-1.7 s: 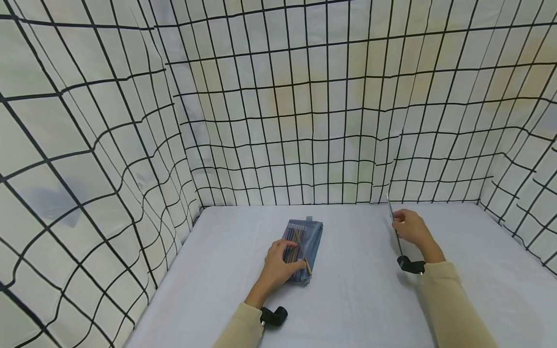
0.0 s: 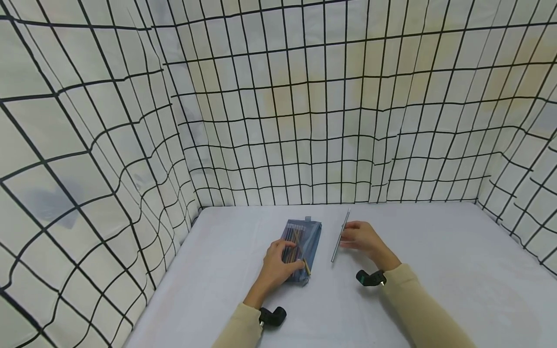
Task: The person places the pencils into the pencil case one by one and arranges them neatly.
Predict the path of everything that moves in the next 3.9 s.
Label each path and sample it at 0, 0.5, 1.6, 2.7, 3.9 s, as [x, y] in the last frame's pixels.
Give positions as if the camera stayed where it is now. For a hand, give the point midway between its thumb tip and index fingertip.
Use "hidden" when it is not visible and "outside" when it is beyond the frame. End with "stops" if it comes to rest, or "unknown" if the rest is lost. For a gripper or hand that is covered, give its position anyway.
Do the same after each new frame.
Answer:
gray-blue pencil: [340, 237] [325, 248] [312, 252] hidden hidden
right hand: [331, 230] [316, 239] [305, 245] [304, 244] [333, 220]

